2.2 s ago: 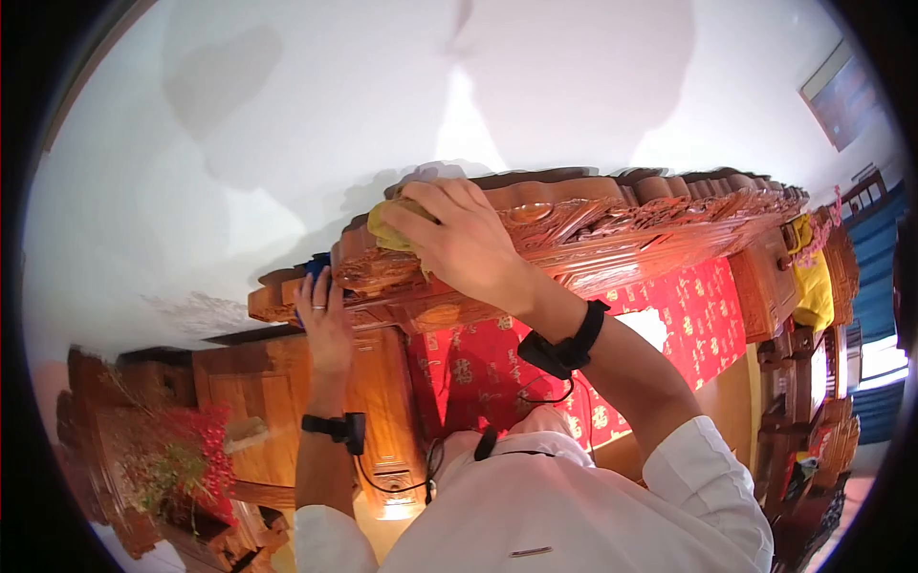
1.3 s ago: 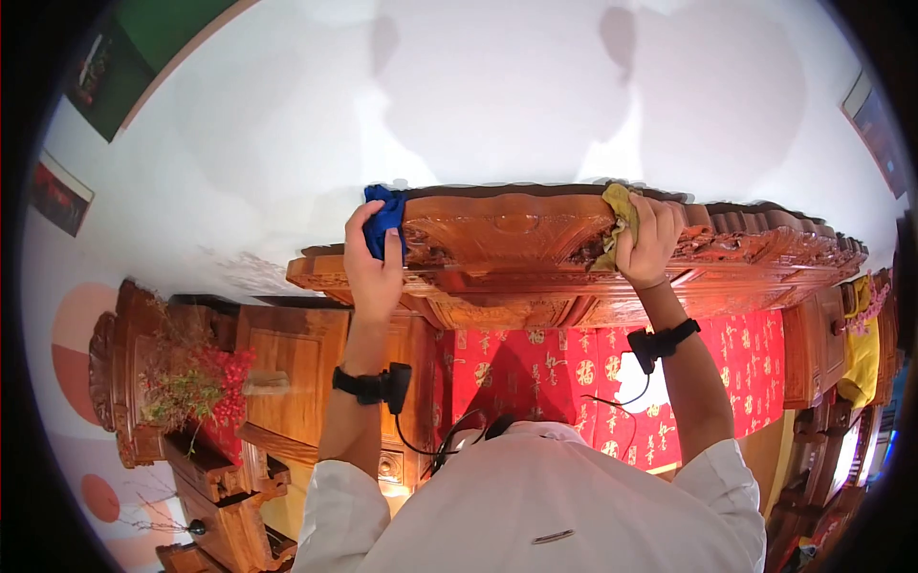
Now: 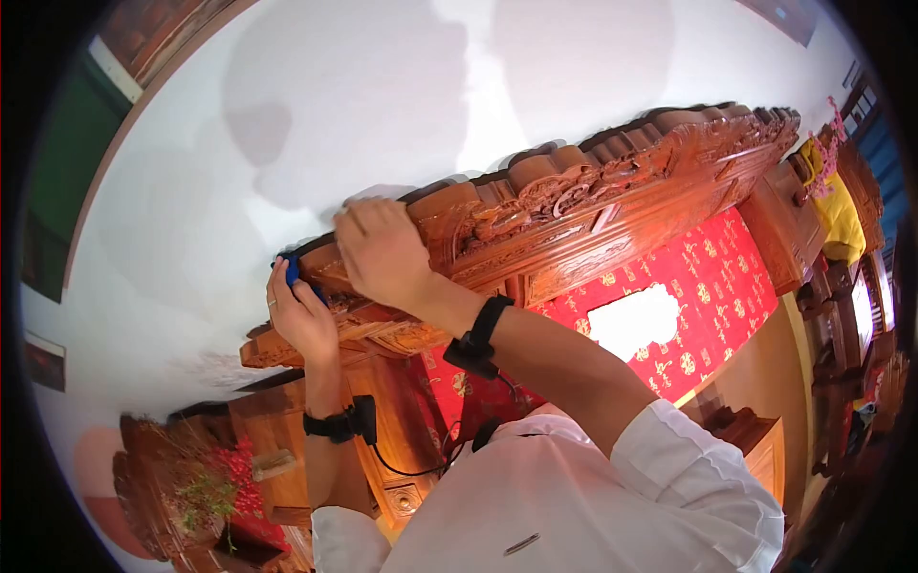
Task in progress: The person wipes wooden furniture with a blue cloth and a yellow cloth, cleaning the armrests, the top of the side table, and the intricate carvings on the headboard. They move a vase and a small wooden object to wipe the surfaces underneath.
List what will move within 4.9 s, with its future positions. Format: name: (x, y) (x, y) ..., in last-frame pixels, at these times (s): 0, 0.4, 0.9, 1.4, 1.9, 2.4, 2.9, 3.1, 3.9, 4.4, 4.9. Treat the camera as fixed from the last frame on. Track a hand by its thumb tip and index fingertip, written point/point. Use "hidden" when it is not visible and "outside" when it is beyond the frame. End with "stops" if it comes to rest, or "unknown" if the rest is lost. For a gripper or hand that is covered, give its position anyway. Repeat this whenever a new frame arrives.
blue cloth: (291, 268) (369, 224) (411, 209) (414, 217) (413, 212) (416, 217) (418, 215) (418, 217) stops
yellow cloth: (452, 203) (431, 201) (500, 212) (482, 199) (567, 177) (521, 195) (547, 152) (564, 194) (573, 175) (618, 128) (618, 141)
left hand: (290, 280)/(283, 261) (375, 238)/(366, 215) (419, 224)/(412, 201) (420, 227)/(415, 203) (420, 226)/(415, 202) (420, 226)/(416, 203) (421, 225)/(415, 202) (422, 226)/(416, 204) (417, 227)/(416, 202) (419, 230)/(417, 203) (412, 230)/(411, 202)
right hand: (347, 246)/(342, 219) (447, 224)/(428, 202) (501, 208)/(478, 184) (499, 206)/(485, 179) (583, 131)/(579, 106) (490, 205)/(479, 185) (557, 162)/(557, 144) (510, 215)/(502, 194) (601, 174)/(607, 155) (626, 133)/(623, 126) (606, 183)/(600, 161)

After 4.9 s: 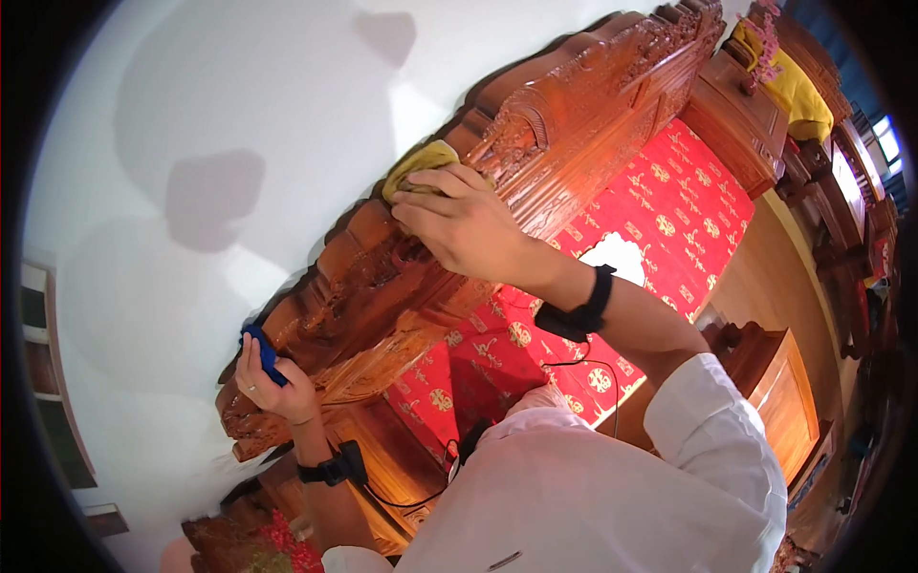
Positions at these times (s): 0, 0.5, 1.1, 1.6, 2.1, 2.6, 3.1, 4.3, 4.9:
blue cloth: (264, 354) (263, 349) (264, 348) (262, 351) (259, 349) (260, 350) (260, 346) (327, 290) (315, 293)
yellow cloth: (420, 169) (413, 184) (450, 187) (455, 169) (426, 168) (426, 155) (583, 151) (599, 39) (512, 105)
left hand: (266, 360)/(252, 339) (268, 363)/(250, 340) (275, 366)/(257, 346) (278, 368)/(261, 346) (284, 373)/(268, 353) (283, 371)/(268, 352) (278, 363)/(263, 344) (318, 294)/(308, 272) (316, 300)/(301, 281)
right hand: (424, 232)/(401, 212) (419, 224)/(381, 188) (465, 183)/(436, 140) (466, 175)/(448, 137) (435, 176)/(407, 152) (448, 175)/(420, 151) (607, 133)/(588, 90) (553, 62)/(552, 42) (499, 175)/(475, 141)

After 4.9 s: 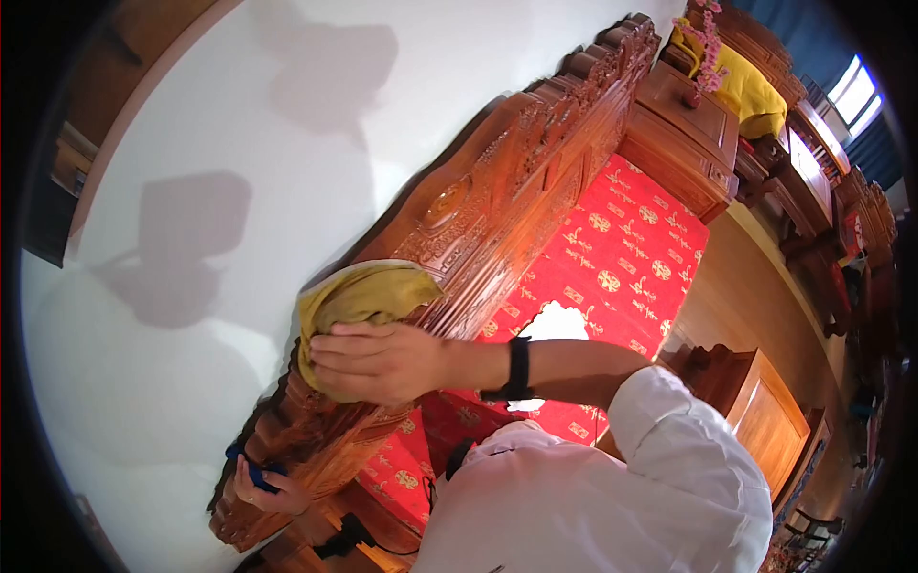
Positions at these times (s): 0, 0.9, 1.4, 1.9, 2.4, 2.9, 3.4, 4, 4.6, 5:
blue cloth: (252, 468) (264, 470) (259, 469) (263, 467) (263, 469) (261, 468) (264, 476) (335, 507) (273, 544) (278, 522)
yellow cloth: (359, 304) (462, 240) (475, 254) (480, 232) (441, 244) (472, 269) (494, 240) (347, 427) (373, 404) (400, 371)
left hand: (255, 473)/(239, 461) (251, 471)/(238, 457) (248, 471)/(237, 456) (246, 469)/(237, 457) (251, 466)/(239, 459) (251, 465)/(242, 459) (257, 474)/(246, 465) (307, 509)/(317, 498) (266, 559)/(265, 547) (270, 531)/(260, 525)
right hand: (355, 391)/(321, 372) (425, 262)/(437, 225) (444, 264)/(460, 228) (439, 249)/(446, 223) (400, 283)/(406, 238) (451, 254)/(448, 250) (474, 248)/(480, 251) (339, 451)/(333, 428) (368, 377)/(365, 364) (425, 346)/(411, 323)

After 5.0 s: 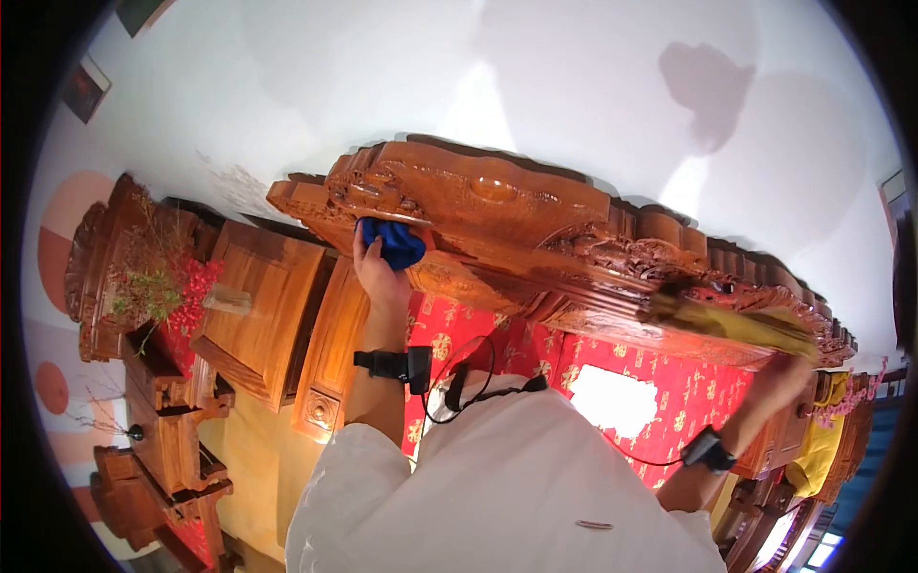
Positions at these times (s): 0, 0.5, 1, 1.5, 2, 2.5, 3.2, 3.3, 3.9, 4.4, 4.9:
blue cloth: (393, 242) (395, 242) (389, 230) (399, 237) (380, 205) (384, 199) (351, 185) (353, 166) (359, 209) (358, 191) (357, 176)
yellow cloth: (739, 328) (688, 327) (669, 284) (663, 283) stops
left hand: (373, 234)/(364, 216) (377, 223)/(371, 226) (374, 220)/(358, 216) (386, 226)/(364, 215) (404, 215)/(376, 196) (390, 208)/(375, 183) (337, 187)/(344, 159) (337, 183)/(352, 153) (330, 186)/(343, 157) (332, 185)/(355, 159) (332, 180)/(356, 155)
right hand: (795, 343)/(795, 330) (731, 300)/(745, 278) (703, 271)/(710, 245) stops

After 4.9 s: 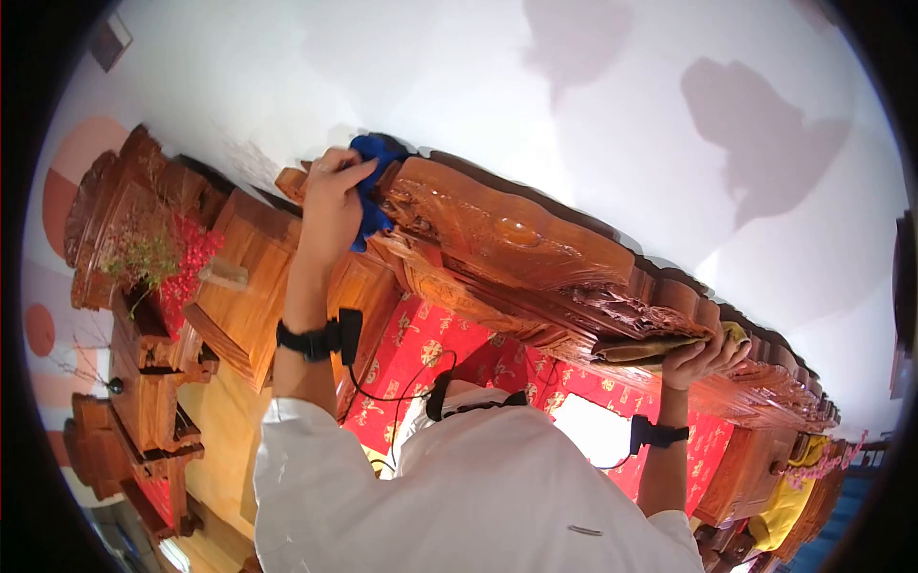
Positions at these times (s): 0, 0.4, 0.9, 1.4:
blue cloth: (372, 186) (397, 280) (513, 286) (658, 391)
yellow cloth: (663, 347) (664, 347) (676, 356) (741, 408)
left hand: (343, 187)/(373, 164) (375, 260)/(369, 221) (504, 335)/(504, 247) (637, 445)/(664, 371)
right hand: (702, 342)/(722, 322) (702, 342)/(718, 320) (713, 354)/(718, 339) (774, 404)/(772, 382)

